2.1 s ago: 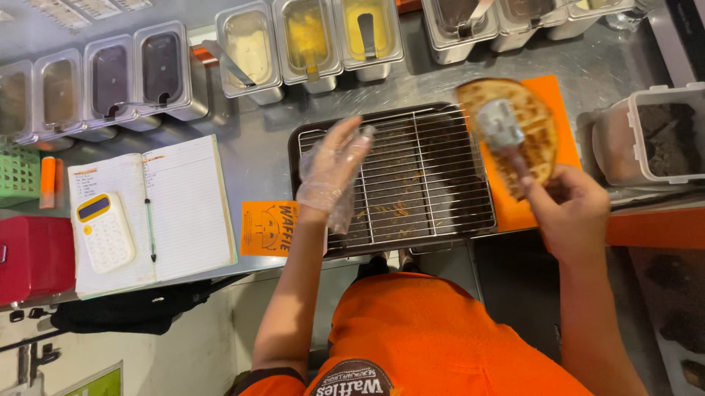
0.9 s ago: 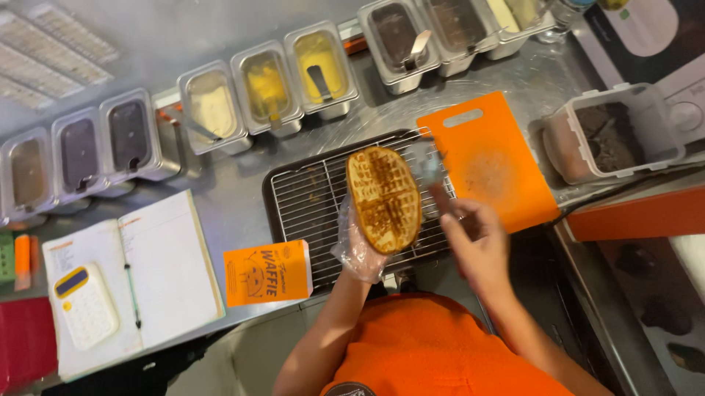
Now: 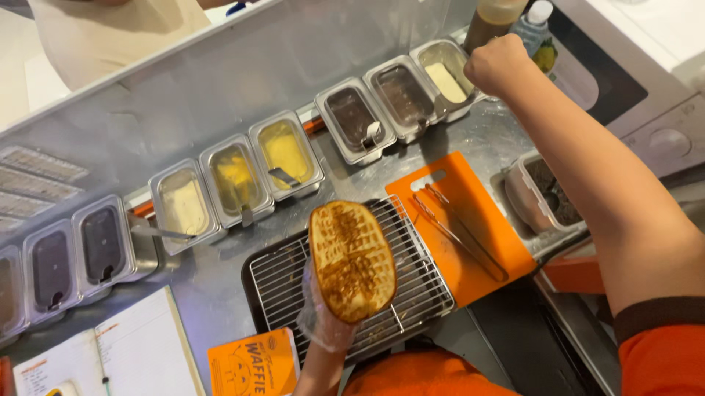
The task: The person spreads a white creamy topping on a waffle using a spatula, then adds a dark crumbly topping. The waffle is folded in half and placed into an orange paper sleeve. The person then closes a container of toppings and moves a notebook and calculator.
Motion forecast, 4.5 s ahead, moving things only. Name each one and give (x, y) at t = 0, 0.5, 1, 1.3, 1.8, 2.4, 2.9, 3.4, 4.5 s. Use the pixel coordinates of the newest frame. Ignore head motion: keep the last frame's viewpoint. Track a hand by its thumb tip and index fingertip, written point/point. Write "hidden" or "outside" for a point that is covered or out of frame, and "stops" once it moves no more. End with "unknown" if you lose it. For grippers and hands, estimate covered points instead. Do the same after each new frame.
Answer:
round waffle: (352, 261) (346, 255) (349, 215) (365, 123) (391, 64) (420, 61) (384, 113) (332, 281) (337, 288)
metal spreading spatula: hidden (455, 81) (461, 81) (471, 76) (484, 27) (487, 18) (439, 87) (396, 271) (381, 285)
left hand: (315, 258)/(343, 240) (305, 251)/(333, 234) (307, 215)/(337, 199) (314, 125)/(345, 101) (348, 61)/(378, 38) (373, 49)/(405, 35) (325, 121)/(366, 93) (271, 272)/(311, 248) (326, 267)/(321, 239)
right hand: (486, 70)/(488, 75) (478, 77)/(480, 73) (482, 87)/(477, 94) (497, 85)/(487, 89) (514, 51)/(503, 58) (523, 41)/(508, 49) (489, 121)/(482, 110) (435, 289)/(431, 275) (406, 302)/(399, 289)

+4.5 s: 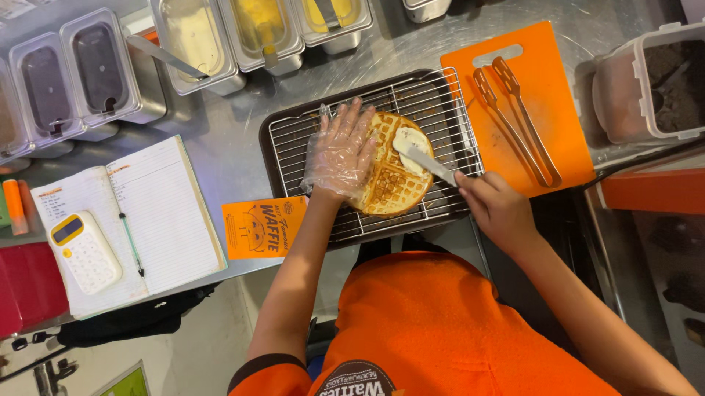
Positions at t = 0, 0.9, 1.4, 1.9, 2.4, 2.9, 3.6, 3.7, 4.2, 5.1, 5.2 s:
metal spreading spatula: (436, 168) (447, 166) (446, 166) (428, 182) (475, 201) (445, 176) (412, 216) (418, 215) (460, 216) outside outside
left hand: (372, 140)/(371, 106) (373, 140)/(371, 106) (373, 139)/(370, 106) (369, 140)/(368, 107) (370, 138)/(368, 106) (367, 137)/(364, 104) (363, 136)/(365, 104) (363, 137)/(364, 105) (362, 127)/(354, 93) (354, 121)/(350, 95) (351, 121)/(348, 97)
right hand: (462, 192)/(457, 176) (471, 196)/(470, 178) (473, 195)/(470, 175) (457, 209)/(447, 188) (507, 227)/(499, 205) (470, 213)/(467, 192) (443, 233)/(435, 223) (451, 228)/(440, 233) (502, 237)/(488, 245) outside outside

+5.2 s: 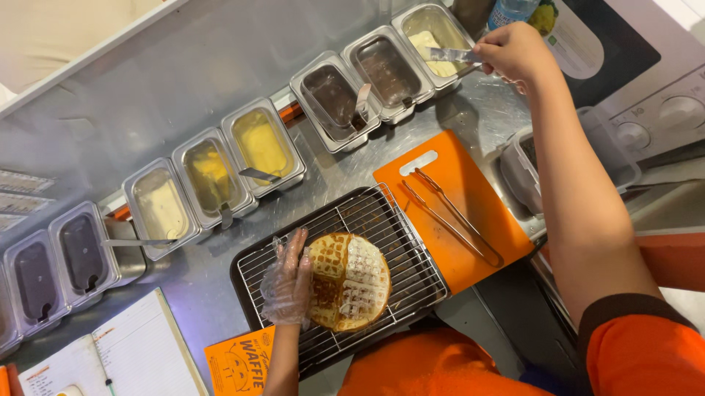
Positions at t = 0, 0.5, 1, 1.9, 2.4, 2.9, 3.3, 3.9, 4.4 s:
metal spreading spatula: (458, 55) (465, 53) (506, 71) (381, 293) (385, 279) (380, 329) (390, 314) (402, 277) (415, 285)
left hand: (304, 254)/(300, 232) (306, 253)/(302, 230) (309, 254)/(305, 231) (329, 251)/(319, 221) (330, 251)/(321, 222) (329, 252)/(318, 221) (328, 251)/(315, 221) (326, 250)/(315, 222) (322, 245)/(314, 219)
right hand: (480, 51)/(480, 61) (493, 58)/(487, 64) (530, 78)/(516, 85) (413, 312)/(400, 303) (415, 305)/(410, 296) (419, 354)/(401, 339) (427, 343)/(410, 330) (428, 308)/(422, 294) (441, 315)/(435, 298)

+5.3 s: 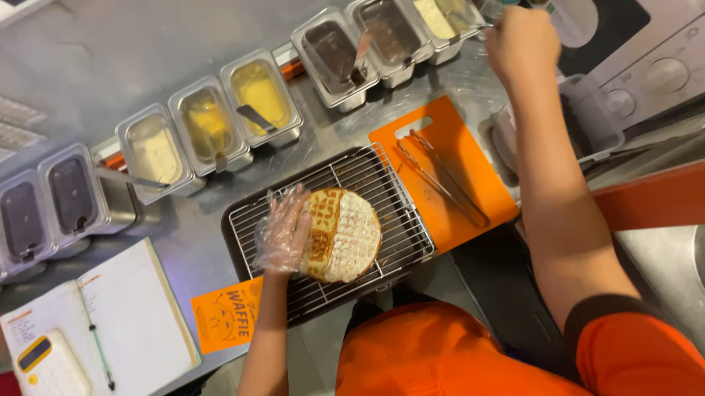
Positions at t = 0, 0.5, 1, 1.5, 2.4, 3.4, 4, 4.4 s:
black plastic spoon: hidden hidden hidden (601, 96) (547, 143) (537, 141) (545, 139) (575, 132)
right hand: (492, 32)/(500, 26) (581, 91)/(581, 83) (552, 131)/(578, 120) (577, 110)/(584, 106) (548, 142)/(562, 136) (539, 135)/(534, 135) (550, 138)/(550, 130) (564, 147)/(585, 131)

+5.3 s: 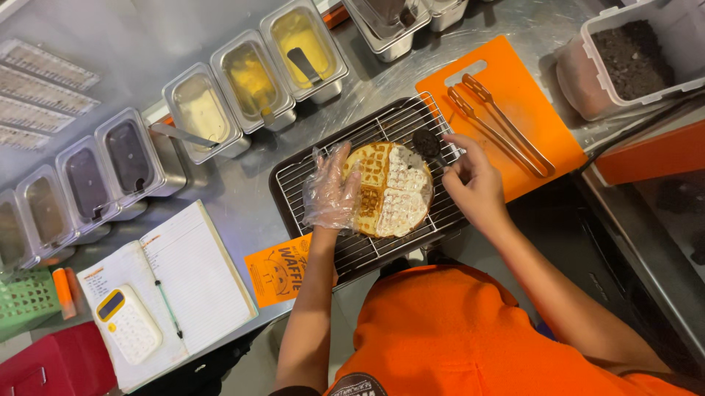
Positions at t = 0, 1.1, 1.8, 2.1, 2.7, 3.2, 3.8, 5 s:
black plastic spoon: (435, 155) (437, 162) (441, 179) (429, 201) (418, 219) (416, 202) (427, 187) (394, 220)
right hand: (448, 172)/(447, 141) (448, 174)/(439, 147) (452, 196)/(446, 169) (444, 218)/(432, 193) (437, 237)/(423, 213) (433, 222)/(420, 198) (444, 203)/(433, 179) (420, 236)/(398, 216)

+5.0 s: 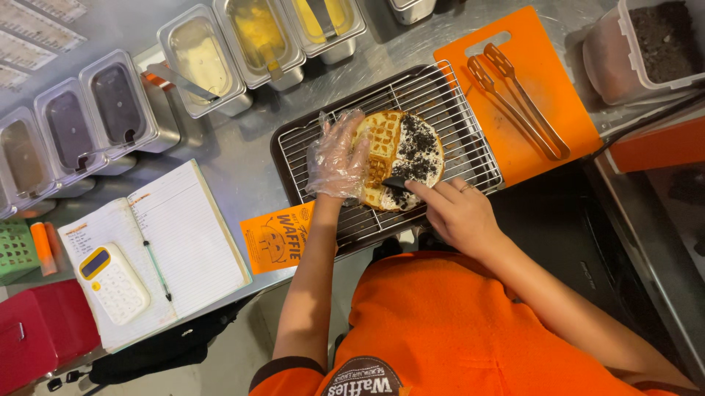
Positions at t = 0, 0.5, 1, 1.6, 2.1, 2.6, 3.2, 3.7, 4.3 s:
black plastic spoon: (405, 186) (438, 143) (473, 129) (588, 80) (678, 43) (475, 117) (437, 119) (446, 148) (446, 166)
right hand: (431, 204)/(411, 182) (462, 164)/(445, 144) (495, 150)/(487, 131) (657, 65)/(654, 46) (674, 51)/(698, 28) (490, 137)/(490, 101) (452, 133)/(444, 104) (466, 166)/(459, 138) (460, 185)/(455, 158)

